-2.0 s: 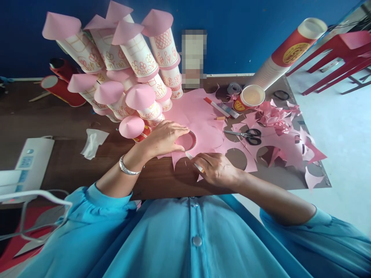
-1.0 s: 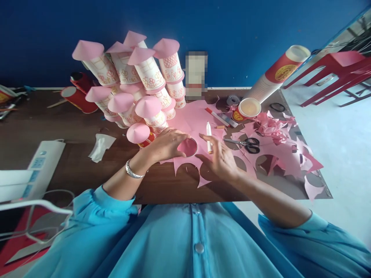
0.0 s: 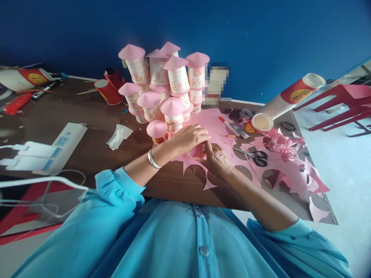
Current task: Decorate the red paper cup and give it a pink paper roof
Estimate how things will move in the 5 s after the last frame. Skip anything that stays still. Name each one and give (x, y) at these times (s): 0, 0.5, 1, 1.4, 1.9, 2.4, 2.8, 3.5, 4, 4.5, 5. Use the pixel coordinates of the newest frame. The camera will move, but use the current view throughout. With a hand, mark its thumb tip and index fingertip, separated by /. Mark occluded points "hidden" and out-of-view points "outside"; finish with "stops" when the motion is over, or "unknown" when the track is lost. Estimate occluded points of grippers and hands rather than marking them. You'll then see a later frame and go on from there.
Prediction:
white pen: (194, 139) (180, 137) (177, 143) (178, 144) (178, 147) (177, 155) (180, 162) (157, 166) (142, 159) (139, 152) (141, 159)
roll of tape: (197, 151) (197, 151) (197, 151) (197, 151) (197, 151) (197, 151) (197, 151) (196, 150) (199, 149) (198, 149) (172, 163)
left hand: (199, 139)/(207, 140) (187, 134)/(188, 133) (185, 143)/(184, 143) (187, 144)/(184, 144) (185, 147)/(182, 148) (184, 155)/(183, 155) (184, 161)/(186, 160) (159, 162)/(166, 161) (138, 161)/(150, 156) (132, 155)/(146, 150) (147, 157)/(151, 153)
right hand: (193, 156)/(197, 145) (195, 156)/(203, 132) (196, 156)/(202, 133) (196, 156)/(202, 133) (196, 157)/(202, 134) (194, 157)/(202, 133) (194, 156)/(201, 134) (195, 155)/(195, 140) (202, 156)/(199, 147) (206, 156)/(203, 159) (178, 171)/(179, 176)

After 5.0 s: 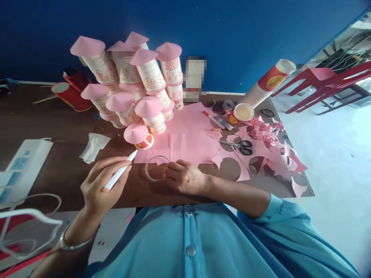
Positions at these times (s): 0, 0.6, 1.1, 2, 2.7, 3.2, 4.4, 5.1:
white pen: (120, 171) (183, 141) (186, 129) (186, 137) (208, 124) (226, 129) stops
roll of tape: (158, 168) hidden hidden (126, 170) stops
pink paper sheet with cut-outs: (188, 145) (188, 145) (188, 145) (188, 145) (188, 145) (188, 145) (189, 161) (178, 149)
small orange pen cap: (216, 130) (214, 129) (212, 129) (205, 136) (224, 136) (235, 136) stops
left hand: (129, 166)/(131, 162) (190, 142)/(188, 139) (192, 131)/(185, 130) (193, 138)/(188, 136) (187, 149)/(186, 141) (148, 165)/(152, 157) (174, 148)/(176, 151) (178, 148)/(175, 138)
right hand: (166, 175)/(169, 179) (216, 129)/(212, 131) (212, 129)/(212, 131) (206, 138)/(203, 134) (219, 132)/(215, 130) (212, 153)/(210, 153) (214, 181)/(203, 181) (241, 146)/(237, 144)

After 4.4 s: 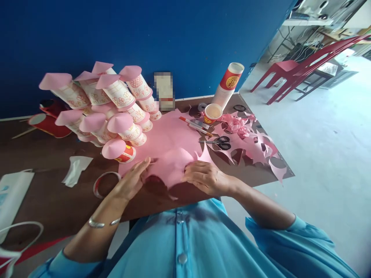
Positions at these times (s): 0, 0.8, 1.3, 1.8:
pink paper sheet with cut-outs: (173, 166) (155, 157) (162, 156) (160, 158)
left hand: (150, 156)/(157, 159) (150, 155)/(150, 147) (157, 159)/(155, 152) (156, 157)/(156, 153)
right hand: (189, 180)/(178, 182) (219, 143)/(217, 142) unknown

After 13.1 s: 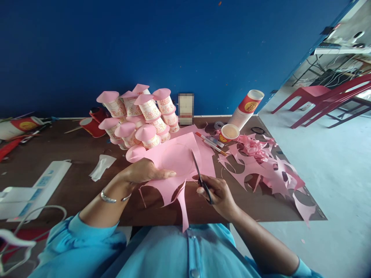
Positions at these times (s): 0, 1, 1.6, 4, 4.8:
right hand: (194, 188)/(193, 186) (195, 188)/(194, 187) (196, 180)/(194, 180) (198, 187)/(197, 188) (198, 185)/(200, 189)

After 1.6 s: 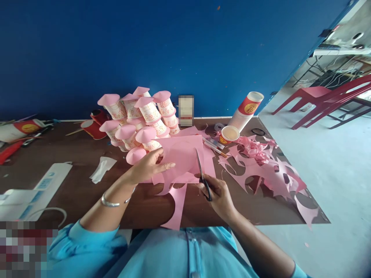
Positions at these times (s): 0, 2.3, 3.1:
black-handled scissors: (202, 177) (205, 184) (206, 182)
left hand: (175, 164)/(163, 160) (182, 175)/(187, 162) (178, 181)/(190, 167)
right hand: (196, 182)/(194, 182) (198, 189)/(198, 191) (198, 187)/(201, 191)

